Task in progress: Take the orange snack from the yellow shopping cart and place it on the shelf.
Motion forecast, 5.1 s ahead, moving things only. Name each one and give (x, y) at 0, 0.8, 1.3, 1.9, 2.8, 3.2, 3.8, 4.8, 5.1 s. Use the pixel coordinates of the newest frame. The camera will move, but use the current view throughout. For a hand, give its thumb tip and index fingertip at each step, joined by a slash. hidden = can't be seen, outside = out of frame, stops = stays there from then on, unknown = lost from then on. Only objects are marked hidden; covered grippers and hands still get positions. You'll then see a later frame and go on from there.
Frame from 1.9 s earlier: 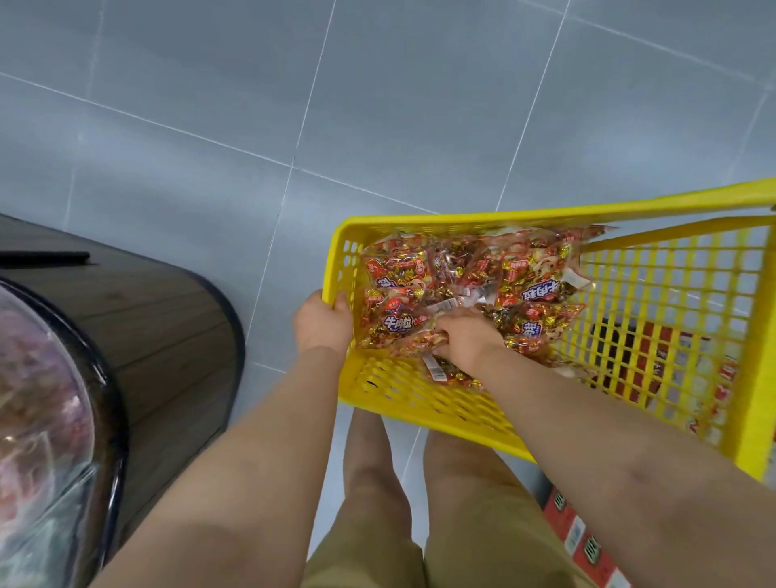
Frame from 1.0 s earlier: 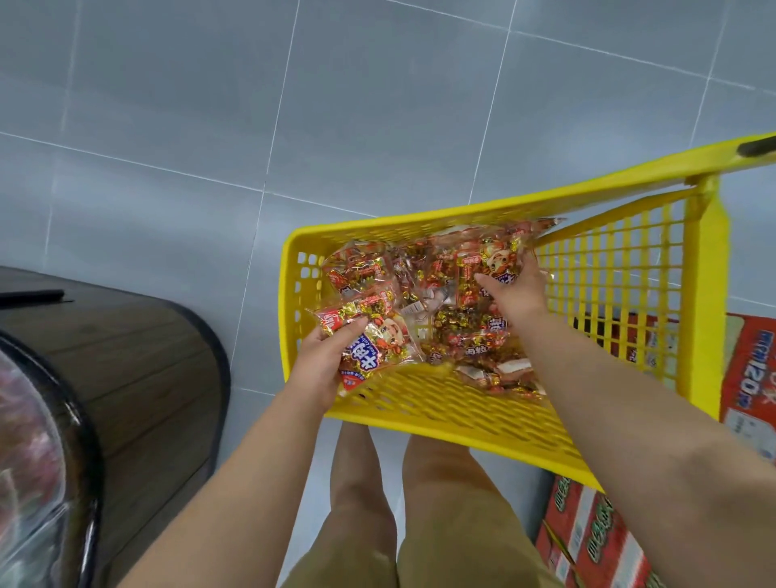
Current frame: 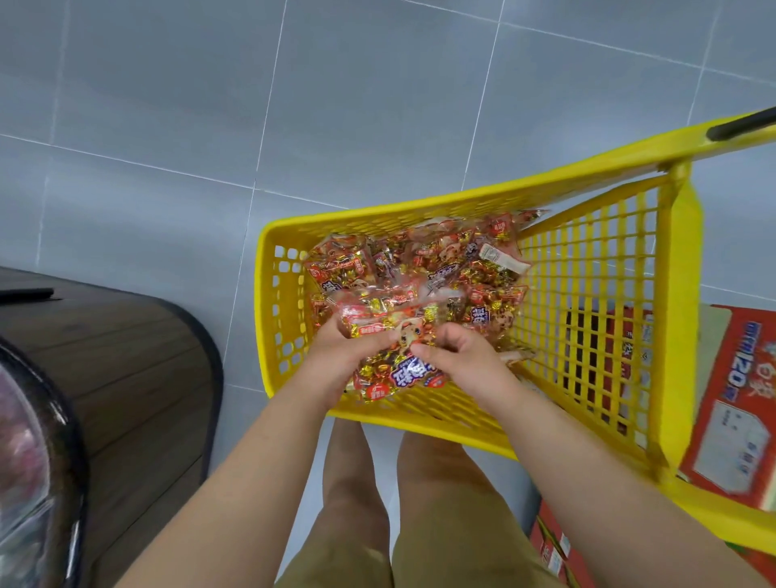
orange snack packet: (378, 303) (352, 315) (67, 435) outside outside outside hidden outside outside
orange snack packet: (394, 349) (375, 356) (125, 471) outside outside outside hidden hidden outside
orange snack packet: (489, 312) (476, 317) (309, 343) outside outside outside outside outside outside
left hand: (399, 335)/(381, 310) (377, 337)/(353, 320) (65, 456)/(98, 408) outside outside unknown
right hand: (409, 345)/(419, 349) (496, 291)/(498, 286) (344, 260)/(337, 272) outside outside outside outside outside outside

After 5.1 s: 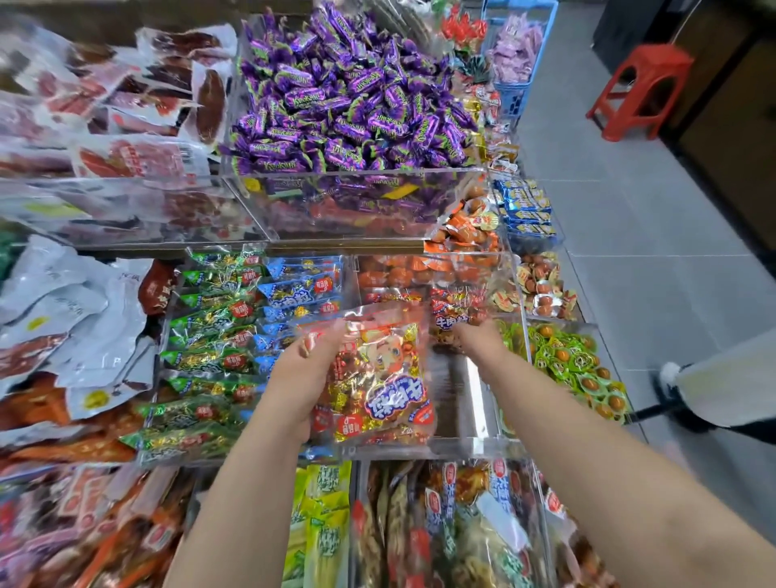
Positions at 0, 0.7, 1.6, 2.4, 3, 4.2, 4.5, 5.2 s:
orange snack packet: (373, 358) (330, 355) (353, 361) (367, 353) (463, 336) (442, 332) (459, 347) (457, 330)
orange snack packet: (378, 379) (458, 335) (455, 312) (457, 314) (445, 300) stops
orange snack packet: (457, 313) hidden (455, 295) stops
left hand: (359, 322)/(338, 334) (330, 328)/(311, 329) (349, 335)/(338, 334) (349, 313)/(335, 313) (370, 338)/(318, 288) (357, 335)/(322, 287) stops
right hand: (451, 326)/(468, 322) (462, 344)/(462, 331) (469, 336)/(453, 310) (440, 325)/(461, 323) (467, 336)/(481, 332) (440, 351)/(433, 308) (465, 361)/(454, 336) (441, 339)/(441, 294)

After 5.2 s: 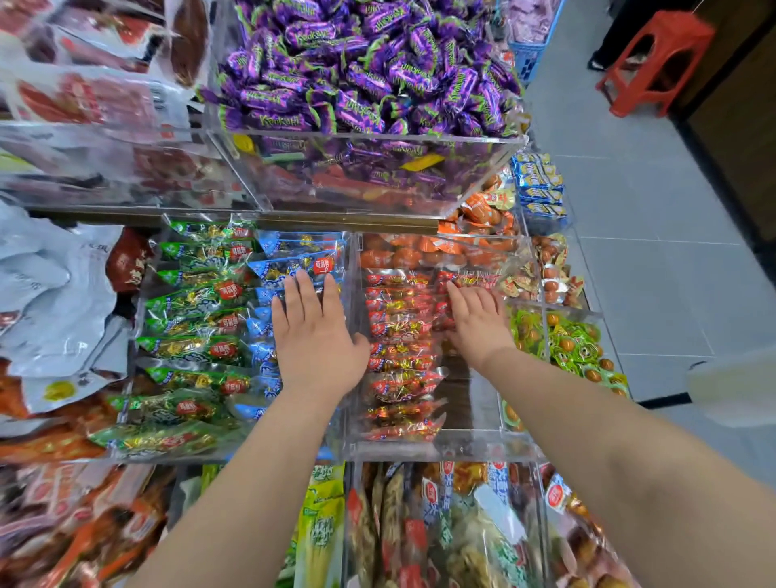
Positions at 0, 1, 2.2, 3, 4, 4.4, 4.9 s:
orange snack packet: (464, 318) (464, 337) hidden hidden hidden hidden hidden
left hand: (358, 327)/(321, 270) (358, 326)/(322, 270) outside outside outside outside outside
right hand: (447, 327)/(450, 278) (462, 356)/(462, 324) outside outside outside outside outside

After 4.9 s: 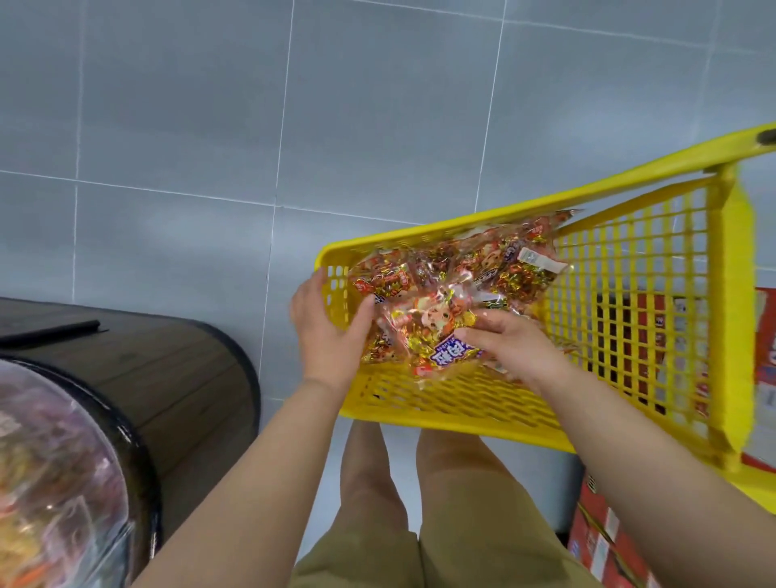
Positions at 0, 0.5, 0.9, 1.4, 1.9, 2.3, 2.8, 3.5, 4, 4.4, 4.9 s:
orange snack packet: (434, 330) (396, 316) (385, 322) (382, 326) (409, 324) (403, 331) (405, 330) (388, 390) outside outside outside
orange snack packet: (481, 257) (484, 255) (446, 290) (464, 314) (432, 315) (418, 323) (419, 320) (389, 354) outside outside outside
orange snack packet: hidden (531, 240) (531, 240) (531, 240) (531, 240) (514, 241) (510, 265) (551, 341) outside outside outside
left hand: (368, 296)/(322, 268) (396, 309)/(388, 300) (388, 313)/(377, 304) (379, 314)/(368, 302) (443, 321)/(404, 298) (424, 334)/(403, 317) (435, 328)/(395, 309) (397, 368)/(376, 348) outside/(19, 569) outside outside
right hand: (450, 330)/(451, 318) (466, 260)/(498, 237) (428, 289)/(463, 262) (466, 310)/(474, 297) (477, 271)/(473, 277) (510, 248)/(549, 217) (539, 256)/(532, 235) (556, 282)/(559, 296) (167, 436)/(158, 436) outside outside

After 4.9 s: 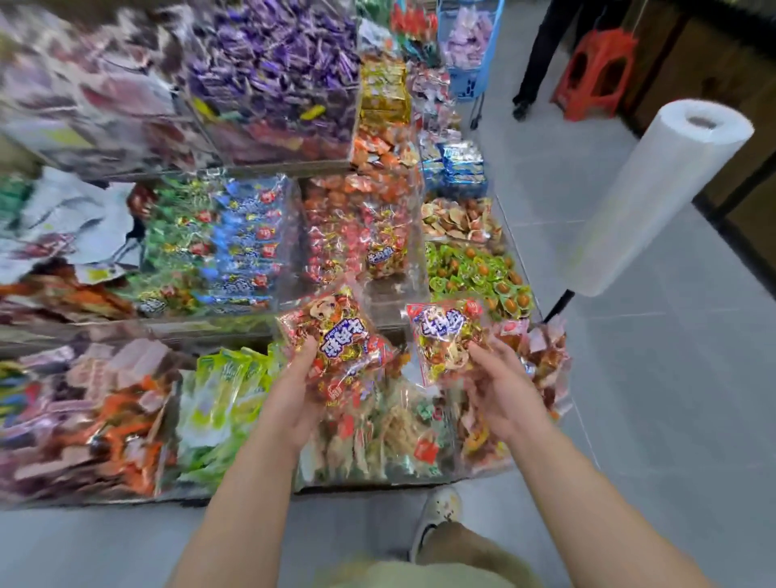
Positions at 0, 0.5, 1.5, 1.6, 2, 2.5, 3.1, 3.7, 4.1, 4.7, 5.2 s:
orange snack packet: (348, 367) (307, 284) (284, 250) (284, 250) (281, 248) (284, 253) (295, 251) (323, 266) (371, 252) (380, 246) (380, 244)
orange snack packet: (331, 330) (286, 249) (272, 216) (270, 217) (267, 214) (270, 221) (297, 221) (302, 250) (289, 242) stops
orange snack packet: (446, 337) (388, 232) (363, 235) (365, 231) (371, 228) (367, 224) (318, 168) stops
left hand: (317, 341)/(339, 345) (265, 256)/(288, 264) (249, 215)/(269, 230) (247, 217)/(268, 233) (246, 211)/(268, 231) (250, 222)/(270, 233) (278, 216)/(287, 220) (289, 216)/(286, 232) (269, 216)/(277, 226) (269, 223)/(275, 232) (270, 224)/(280, 232)
right hand: (466, 350)/(477, 342) (407, 248)/(415, 239) (382, 255)/(369, 239) (384, 262)/(366, 235) (395, 265)/(382, 245) (386, 268)/(380, 253) (339, 203)/(343, 201) (328, 275)/(353, 251) (384, 254)/(402, 246) (397, 256)/(391, 223) (397, 269)/(384, 253)

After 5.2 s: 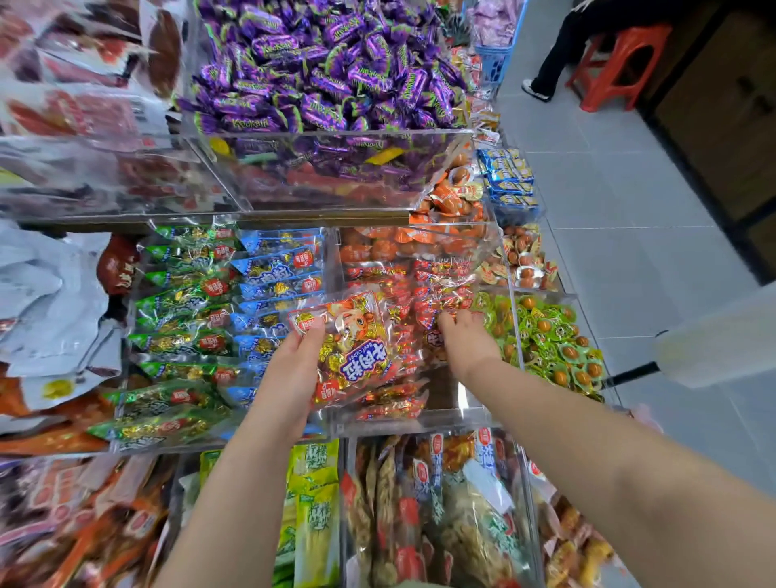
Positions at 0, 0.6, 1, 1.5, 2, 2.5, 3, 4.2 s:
orange snack packet: (444, 315) (443, 302) (443, 293) (443, 293) (443, 293) (443, 293) (443, 293) hidden
orange snack packet: (352, 344) (390, 374) (453, 344) (448, 338) (443, 329) (446, 316) (444, 325) (455, 388)
left hand: (318, 316)/(331, 328) (396, 371)/(397, 336) (353, 327)/(304, 280) (353, 336)/(298, 280) (349, 333)/(297, 280) (348, 331)/(298, 280) (347, 332)/(299, 281) outside
right hand: (465, 349)/(446, 324) (408, 368)/(379, 306) (464, 346)/(481, 324) (458, 361)/(449, 324) (461, 355)/(424, 305) (443, 361)/(411, 298) (469, 349)/(418, 299) outside

